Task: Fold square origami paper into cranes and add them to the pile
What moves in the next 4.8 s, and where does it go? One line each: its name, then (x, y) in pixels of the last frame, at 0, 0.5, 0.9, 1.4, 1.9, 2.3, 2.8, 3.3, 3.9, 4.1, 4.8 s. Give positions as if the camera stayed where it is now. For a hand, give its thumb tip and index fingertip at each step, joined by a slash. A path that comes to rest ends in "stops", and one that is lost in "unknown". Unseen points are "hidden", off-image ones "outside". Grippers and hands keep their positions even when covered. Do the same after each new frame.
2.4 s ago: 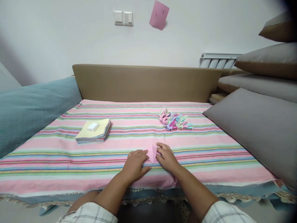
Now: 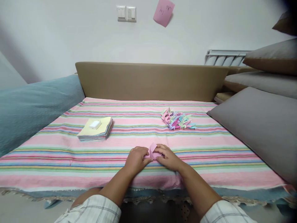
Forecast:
left hand: (152, 159)/(150, 156) (153, 159)/(151, 153) (154, 160)/(150, 144) (152, 158)/(150, 144) (147, 157)/(148, 146) (147, 154)/(151, 148) (149, 148)/(146, 155) (147, 145)/(145, 154) (150, 154)/(147, 143) (153, 158)/(147, 141) (156, 165)/(148, 141)
right hand: (157, 158)/(150, 152) (153, 160)/(152, 144) (154, 158)/(150, 147) (158, 149)/(157, 140) (155, 151)/(156, 152) (155, 149)/(155, 150) (154, 149)/(157, 151) (157, 149)/(153, 149) (157, 151)/(152, 148) (158, 152)/(153, 148) (156, 155)/(152, 149)

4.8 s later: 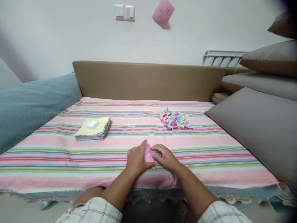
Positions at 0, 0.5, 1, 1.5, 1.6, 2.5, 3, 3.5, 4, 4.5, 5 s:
left hand: (154, 165)/(146, 141) (146, 147)/(144, 149) (145, 148)/(142, 149) (142, 146)/(141, 139) (143, 150)/(142, 142) (144, 152)/(149, 147) (144, 152)/(149, 147) (145, 153)/(149, 148) (144, 154)/(149, 149) (143, 152)/(147, 144) (141, 150)/(145, 149)

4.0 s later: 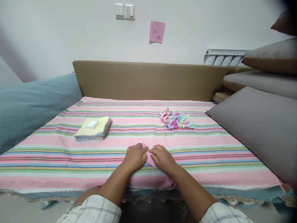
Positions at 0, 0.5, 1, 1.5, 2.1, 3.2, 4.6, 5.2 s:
left hand: (144, 154)/(149, 149) (143, 152)/(147, 144) (141, 150)/(145, 149) (140, 149)/(144, 146) (140, 149)/(142, 146) (139, 147)/(144, 145) (140, 148)/(145, 148) (140, 147)/(143, 141)

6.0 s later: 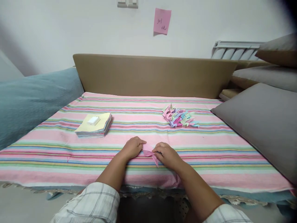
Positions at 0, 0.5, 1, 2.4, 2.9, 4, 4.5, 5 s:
left hand: (141, 144)/(146, 142) (142, 145)/(147, 143) (141, 145)/(146, 142) (142, 145)/(147, 143) (142, 145)/(147, 143) (144, 144)/(146, 139) (148, 151)/(147, 150) (150, 156)/(150, 150)
right hand: (155, 153)/(151, 152) (158, 157)/(154, 162) (161, 159)/(154, 164) (155, 158)/(154, 155) (155, 160)/(154, 157) (156, 155)/(150, 157) (155, 159)/(150, 160) (157, 162)/(154, 162)

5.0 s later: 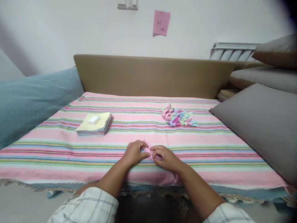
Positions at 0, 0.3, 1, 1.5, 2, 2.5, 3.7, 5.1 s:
left hand: (148, 154)/(148, 148) (149, 155)/(148, 148) (149, 155)/(147, 149) (149, 155)/(148, 148) (145, 149)/(145, 139) (145, 146)/(147, 145) (145, 147)/(145, 143) (147, 153)/(148, 147)
right hand: (155, 160)/(153, 160) (155, 158)/(151, 158) (158, 159)/(152, 163) (158, 159)/(155, 164) (150, 155)/(148, 149) (150, 156)/(146, 150) (151, 156)/(145, 151) (153, 150)/(150, 148)

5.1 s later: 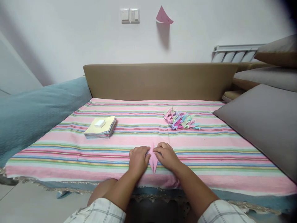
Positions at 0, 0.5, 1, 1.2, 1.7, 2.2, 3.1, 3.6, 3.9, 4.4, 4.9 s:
pink folded origami paper: (153, 157) (154, 159) (154, 160) (154, 160) (155, 161) (154, 160) (154, 157) (154, 159) (154, 158) (154, 156) (151, 149)
left hand: (150, 155)/(150, 149) (150, 156)/(153, 150) (151, 157)/(155, 152) (151, 157)/(155, 152) (151, 157)/(155, 153) (151, 158)/(154, 153) (154, 149)/(149, 142) (156, 151)/(151, 144) (157, 152)/(151, 143) (154, 149)/(151, 144) (146, 147)/(142, 138)
right hand: (156, 153)/(152, 150) (157, 153)/(152, 148) (157, 153)/(152, 145) (157, 153)/(153, 144) (157, 153)/(151, 147) (157, 152)/(152, 144) (154, 147)/(156, 147) (156, 145)/(156, 149) (158, 143)/(157, 146) (159, 142)/(159, 145) (160, 144)/(162, 146)

